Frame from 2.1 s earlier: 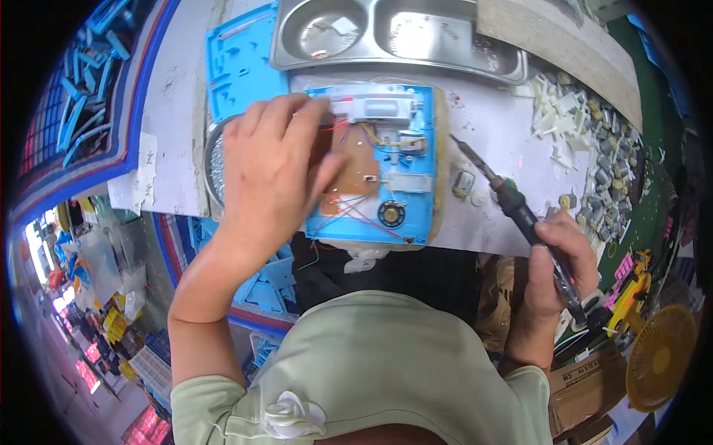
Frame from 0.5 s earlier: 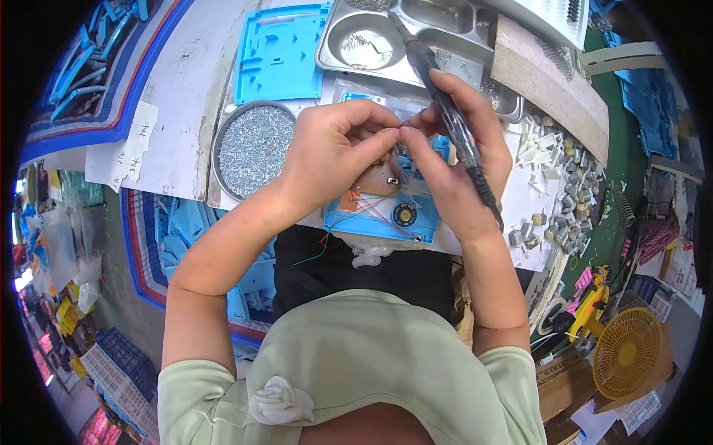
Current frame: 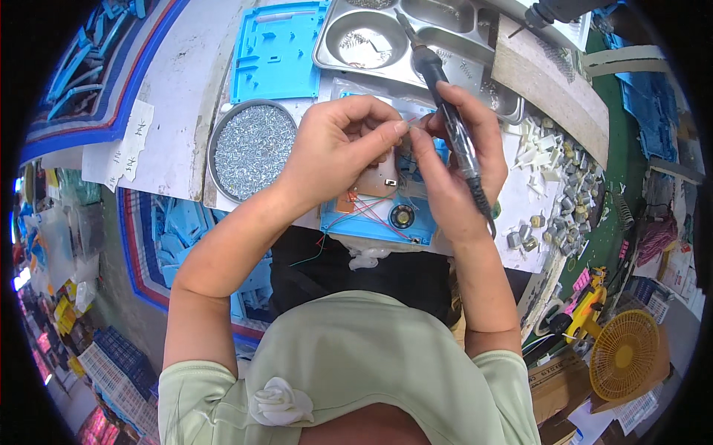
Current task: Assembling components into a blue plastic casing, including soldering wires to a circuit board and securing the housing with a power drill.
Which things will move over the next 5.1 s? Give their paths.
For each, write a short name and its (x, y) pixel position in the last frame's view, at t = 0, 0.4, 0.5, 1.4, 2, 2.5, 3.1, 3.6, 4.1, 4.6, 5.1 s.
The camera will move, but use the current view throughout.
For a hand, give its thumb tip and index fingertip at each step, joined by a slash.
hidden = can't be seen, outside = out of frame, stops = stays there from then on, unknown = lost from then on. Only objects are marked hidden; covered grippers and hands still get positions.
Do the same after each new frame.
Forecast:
black soldering iron: (439, 89) (489, 187) (482, 195) (468, 203) (467, 206) (463, 199) (464, 196) (485, 213) (489, 213) (495, 213) (536, 208)
thin red wires: (405, 125) (402, 137) (402, 135) (391, 137) (387, 139) (388, 139) (390, 138) (386, 138) (383, 139) (381, 136) (372, 129)
thin white speaker wires: (407, 187) (407, 187) (407, 187) (407, 187) (407, 187) (407, 187) (407, 187) (407, 187) (407, 187) (407, 187) (422, 178)
left hand: (401, 129)/(400, 132) (394, 144)/(392, 138) (393, 142)/(391, 137) (392, 140)/(388, 135) (391, 139)/(384, 136) (393, 138)/(383, 135) (393, 138)/(383, 136) (392, 137)/(382, 136) (389, 137)/(381, 136) (385, 138)/(383, 134) (405, 184)/(414, 171)
right hand: (416, 132)/(434, 90) (490, 209)/(520, 191) (482, 221)/(506, 204) (464, 221)/(483, 214) (467, 224)/(487, 215) (462, 215)/(479, 206) (461, 217)/(480, 204) (483, 231)/(503, 222) (487, 234)/(507, 224) (498, 235)/(521, 216) (513, 237)/(545, 211)

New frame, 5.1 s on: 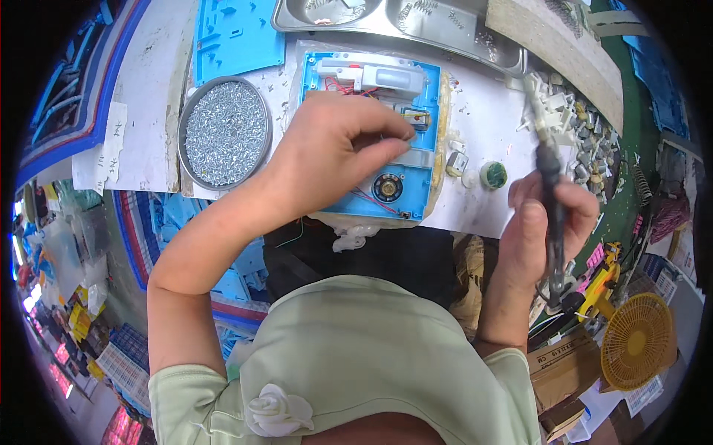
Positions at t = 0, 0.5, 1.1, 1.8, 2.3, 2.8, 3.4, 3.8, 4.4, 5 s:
black soldering iron: (549, 178) (480, 234) (453, 217) (443, 213) (469, 220) (456, 218) (439, 211) (482, 229) (525, 249) (642, 288)
thin white speaker wires: (408, 142) (391, 171) (390, 172) (390, 172) (390, 172) (393, 175) (397, 176) (390, 169) (379, 159) hidden
left hand: (391, 151)/(400, 136) (376, 168)/(381, 160) (376, 169)/(379, 160) (379, 168)/(380, 158) (379, 169)/(380, 159) (377, 173)/(377, 165) (376, 173)/(383, 164) (373, 173)/(383, 164) (376, 196)/(392, 184) (344, 191)/(360, 157)
right hand: (522, 213)/(560, 182) (488, 242)/(506, 228) (469, 226)/(484, 214) (464, 221)/(479, 209) (486, 232)/(505, 215) (476, 230)/(491, 214) (464, 211)/(478, 202) (502, 224)/(518, 213) (526, 234)/(540, 221) (642, 280)/(639, 284)

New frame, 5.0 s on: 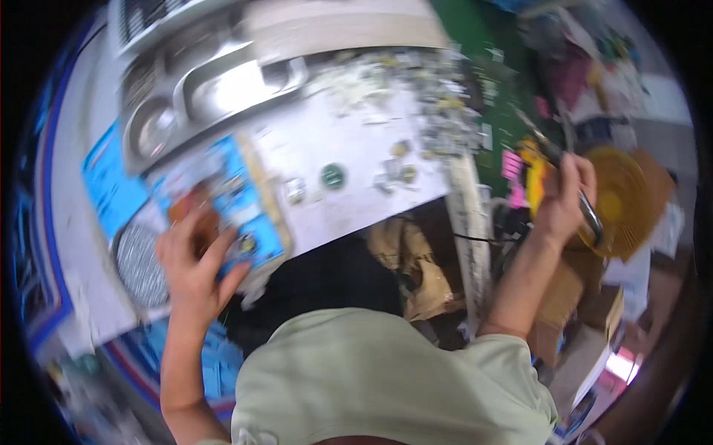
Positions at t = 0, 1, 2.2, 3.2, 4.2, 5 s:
black soldering iron: (560, 165) (476, 82) stops
blue plastic casing cover: hidden hidden hidden hidden (159, 179) (225, 209)
left hand: (237, 260)/(227, 230) (225, 224)/(212, 211) (230, 199)/(220, 187) (228, 200)/(208, 184) (106, 220)/(135, 185) (202, 240)/(165, 210)
right hand: (566, 157)/(566, 162) (247, 175)/(270, 168) (259, 172)/(277, 171) outside (221, 178)/(227, 100) (267, 224)/(243, 174)

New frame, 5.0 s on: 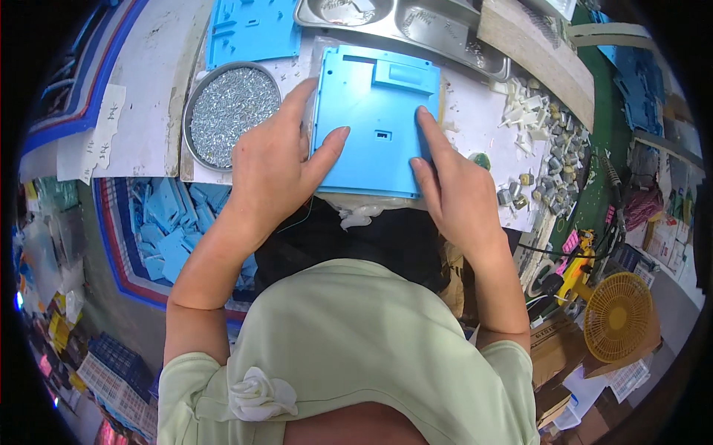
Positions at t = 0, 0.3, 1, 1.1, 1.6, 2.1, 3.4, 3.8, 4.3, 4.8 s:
left hand: (337, 134)/(317, 80) (341, 149)/(322, 92) (237, 130)/(232, 106) (231, 139)/(226, 134) (227, 122)/(217, 131) (296, 89)/(282, 95) (231, 114)/(217, 122) (393, 169)/(395, 158) (340, 158)/(340, 136) (233, 119)/(224, 116)
right hand: (413, 163)/(427, 108) (418, 167)/(421, 111) (419, 194)/(433, 117) (424, 173)/(426, 117) (269, 98)/(269, 92) (444, 66)/(445, 60) (433, 128)/(437, 119) (449, 136)/(453, 126) (497, 106)/(503, 96) unknown

